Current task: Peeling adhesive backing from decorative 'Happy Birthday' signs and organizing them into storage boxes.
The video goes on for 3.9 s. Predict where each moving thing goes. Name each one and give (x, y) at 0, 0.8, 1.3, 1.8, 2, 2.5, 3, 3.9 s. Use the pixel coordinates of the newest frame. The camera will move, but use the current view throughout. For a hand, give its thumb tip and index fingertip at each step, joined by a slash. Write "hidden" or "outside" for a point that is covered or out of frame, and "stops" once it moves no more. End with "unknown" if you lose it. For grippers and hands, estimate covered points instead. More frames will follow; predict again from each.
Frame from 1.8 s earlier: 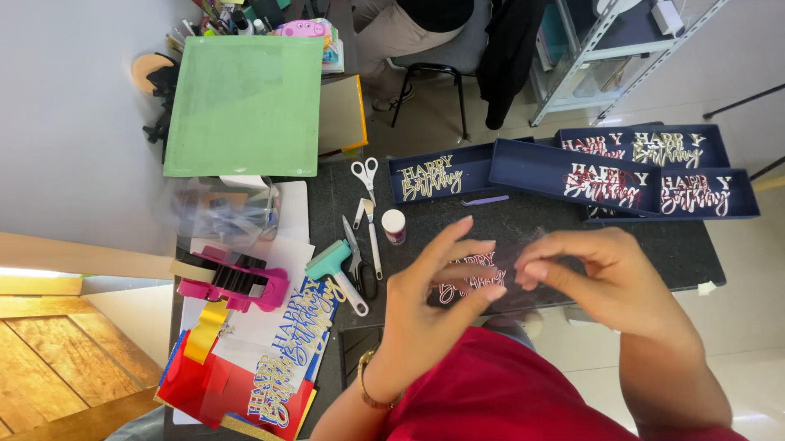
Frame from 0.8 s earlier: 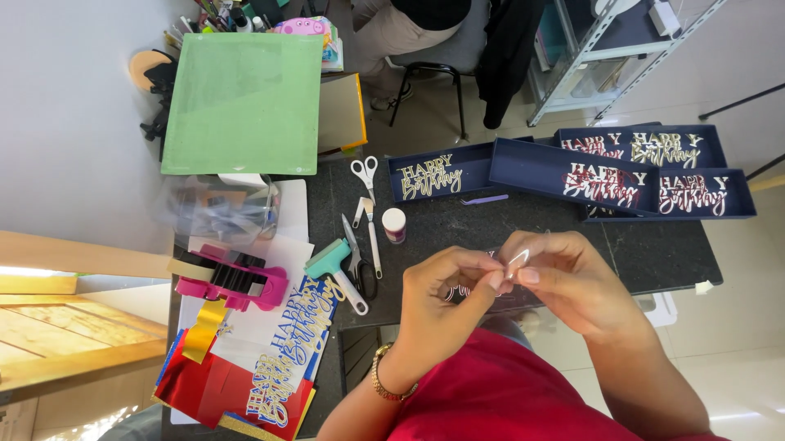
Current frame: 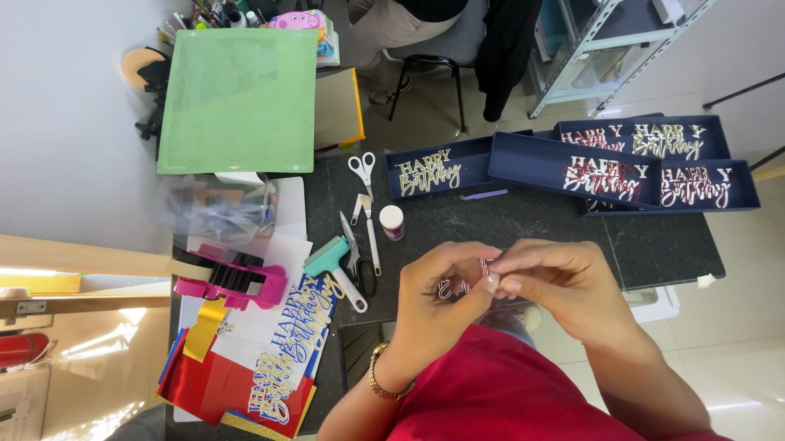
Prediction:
clear plastic adhesive sheet with lettering outlines: (497, 277) (506, 265) (491, 258) (492, 248) (494, 245) (500, 244) (492, 244) (489, 244)
left hand: (490, 278)/(496, 257) (492, 270)/(502, 258) (480, 265)/(495, 252) (480, 260)/(491, 240) (482, 257)/(495, 236) (483, 257)/(498, 236) (472, 259)/(492, 240) (480, 254)/(505, 247)
right hand: (503, 285)/(492, 269) (500, 269)/(507, 263) (492, 266)/(492, 256) (499, 254)/(492, 250) (499, 245)/(493, 247) (495, 250)/(496, 252) (503, 254)/(504, 253) (529, 249)/(527, 253)

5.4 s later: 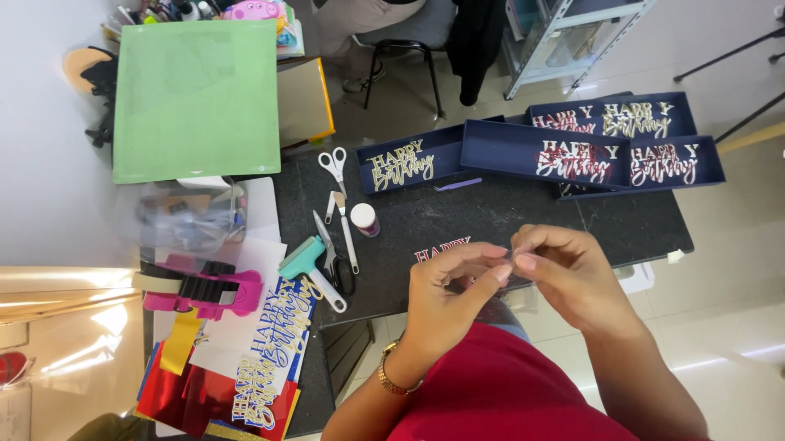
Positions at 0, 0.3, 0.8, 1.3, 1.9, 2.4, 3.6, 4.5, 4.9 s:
clear plastic adhesive sheet with lettering outlines: (493, 269) (503, 269) (498, 266) (501, 262) (615, 218) (664, 190) (662, 175) (568, 211) (589, 213)
left hand: (509, 272)/(506, 254) (515, 266)/(519, 253) (504, 261)/(511, 255) (510, 253)/(519, 245) (635, 201)/(631, 187) (644, 178)/(645, 164) (683, 199)/(698, 187) (590, 232)/(592, 215) (613, 233)/(623, 219)
right hand: (514, 259)/(511, 264) (520, 256)/(511, 264) (521, 264)/(515, 261) (511, 258)/(519, 254) (632, 201)/(620, 198) (745, 227)/(741, 218) (670, 203)/(659, 204) (575, 232)/(571, 234) (591, 238)/(592, 233)

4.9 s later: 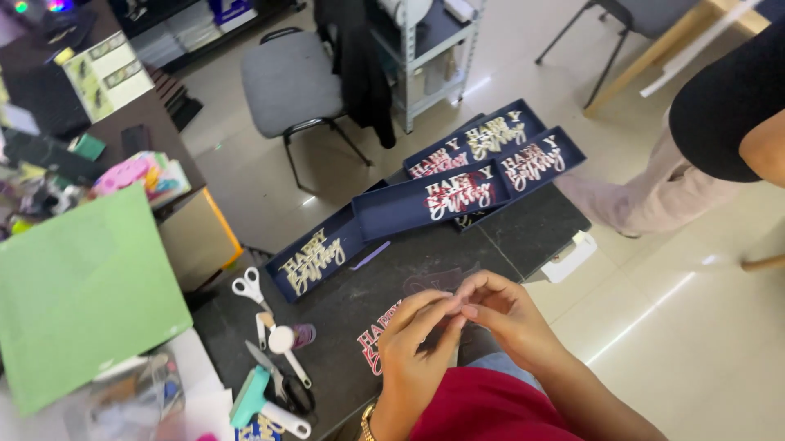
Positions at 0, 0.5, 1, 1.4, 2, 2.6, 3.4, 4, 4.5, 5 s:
clear plastic adhesive sheet with lettering outlines: (442, 292) (508, 259) (588, 194) (587, 150) (599, 148) (607, 151) (606, 145) (605, 146) (607, 144) (600, 141)
left hand: (459, 311)/(459, 299) (524, 289)/(531, 269) (601, 227)/(603, 208) (580, 170)/(557, 138) (618, 166)/(610, 141) (647, 163)/(638, 140) (641, 159)/(633, 136) (644, 163)/(636, 130) (668, 165)/(662, 138) (668, 155)/(668, 134)
right hand: (460, 306)/(459, 301) (523, 284)/(520, 272) (616, 219)/(606, 224) (655, 174)/(647, 169) (631, 157)/(620, 145) (638, 166)/(631, 169) (619, 172)/(623, 171) (636, 162)/(630, 162) (645, 160)/(637, 162) (652, 160)/(639, 168)

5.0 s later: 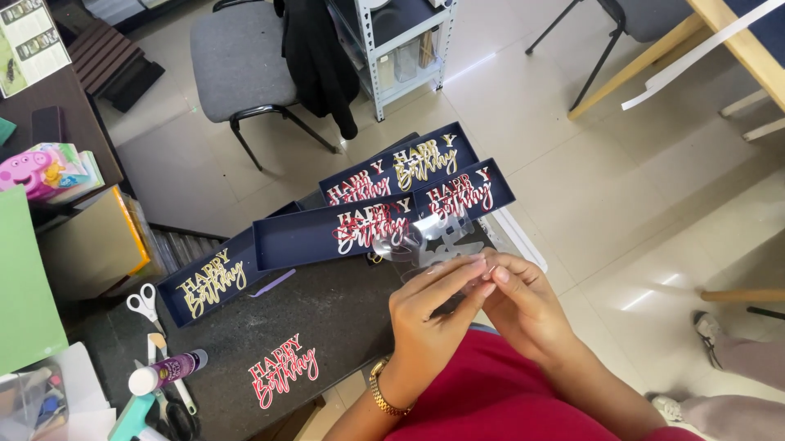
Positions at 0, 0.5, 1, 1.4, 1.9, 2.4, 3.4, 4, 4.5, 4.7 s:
clear plastic adhesive sheet with lettering outlines: (432, 245) (443, 257) (456, 271) (439, 262) (443, 275) (447, 269) (456, 258) stops
left hand: (490, 281)/(486, 262) (487, 282)/(491, 273) (486, 291)/(498, 286) (500, 303)/(499, 289) (502, 302)/(498, 288) (496, 296)/(494, 280) (485, 296)/(485, 281) (478, 294)/(478, 273) (478, 295)/(474, 266) (478, 293)/(477, 265)
right hand: (493, 271)/(478, 277) (491, 278)/(481, 284) (492, 292)/(487, 291) (500, 294)/(492, 292) (508, 295)/(495, 300) (495, 298)/(493, 292) (486, 288)/(482, 283) (485, 283)/(471, 284) (484, 278)/(468, 284) (483, 279)/(465, 278)

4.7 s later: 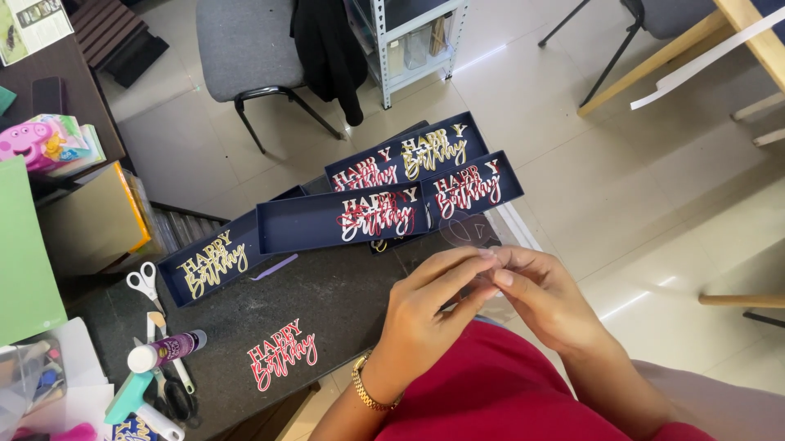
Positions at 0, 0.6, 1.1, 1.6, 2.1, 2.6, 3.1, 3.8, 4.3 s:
clear plastic adhesive sheet with lettering outlines: (471, 245) (475, 248) (472, 245) (484, 255) (478, 247) (475, 256) (469, 250) (493, 270) (484, 264)
left hand: (491, 285)/(493, 257) (489, 283)/(498, 266) (492, 285)/(490, 260) (493, 284)/(500, 268) (493, 284)/(495, 257) (482, 285)/(498, 262) (490, 294)/(486, 264) (497, 297)/(493, 276) (480, 297)/(484, 274)
right hand: (495, 272)/(476, 269) (492, 285)/(482, 279) (492, 283)/(493, 279) (495, 280)/(482, 269) (506, 278)/(490, 269) (489, 280)/(487, 279) (504, 295)/(487, 285) (506, 296)/(489, 299) (514, 286)/(490, 275)

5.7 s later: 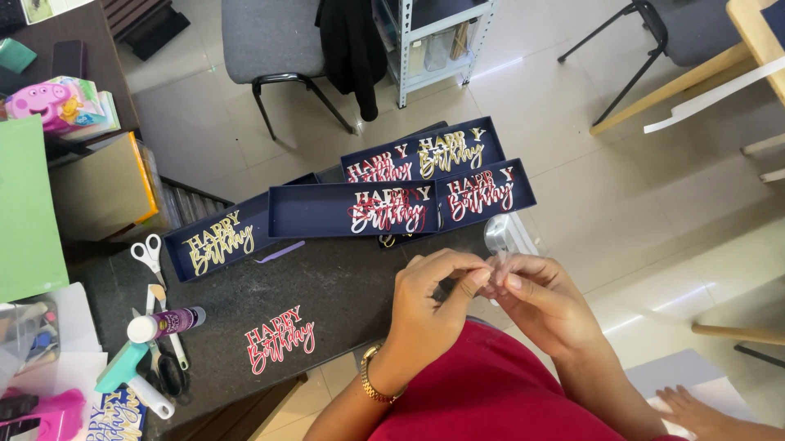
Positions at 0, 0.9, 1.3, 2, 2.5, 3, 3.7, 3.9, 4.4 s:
clear plastic adhesive sheet with lettering outlines: (503, 250) (504, 233) (499, 246) (500, 257) (514, 258) (520, 261) (577, 218) (547, 239) (536, 239)
left hand: (484, 269)/(489, 277) (452, 276)/(452, 248) (452, 281)/(392, 189) (501, 292)/(502, 271) (496, 289)/(500, 273) (492, 283)/(491, 263) (510, 322)/(542, 327) (521, 277)/(525, 262) (514, 281)/(510, 264)
right hand: (507, 279)/(496, 286) (535, 259)/(538, 251) (533, 269)/(527, 261) (501, 277)/(489, 273) (508, 276)/(489, 284) (507, 277)/(503, 277) (551, 247)/(558, 243) (518, 270)/(520, 268) (519, 268)/(509, 282)

